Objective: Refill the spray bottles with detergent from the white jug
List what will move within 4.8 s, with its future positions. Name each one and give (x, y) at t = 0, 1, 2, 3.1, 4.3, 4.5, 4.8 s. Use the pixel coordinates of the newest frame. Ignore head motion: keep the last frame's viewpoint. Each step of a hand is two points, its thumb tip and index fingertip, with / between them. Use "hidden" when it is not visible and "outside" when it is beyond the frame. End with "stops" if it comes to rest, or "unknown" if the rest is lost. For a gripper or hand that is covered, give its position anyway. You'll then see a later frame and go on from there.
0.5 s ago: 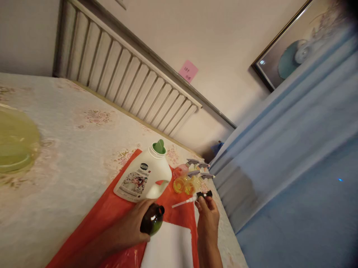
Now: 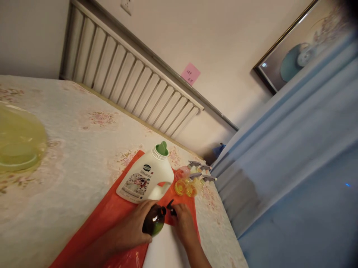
white detergent jug: (146, 176) (144, 174) (196, 184) (206, 232) (209, 236) stops
dark brown bottle: (154, 220) (154, 220) (153, 210) hidden (151, 211) stops
black spray head with white tube: (172, 210) (168, 219) (168, 219) (168, 219) hidden hidden hidden
left hand: (146, 236)/(159, 204) (146, 241)/(160, 207) (149, 226)/(155, 195) unknown
right hand: (175, 216)/(169, 209) (156, 178)/(158, 178) (209, 180)/(212, 182) (219, 219)/(208, 208) (214, 220)/(203, 209) stops

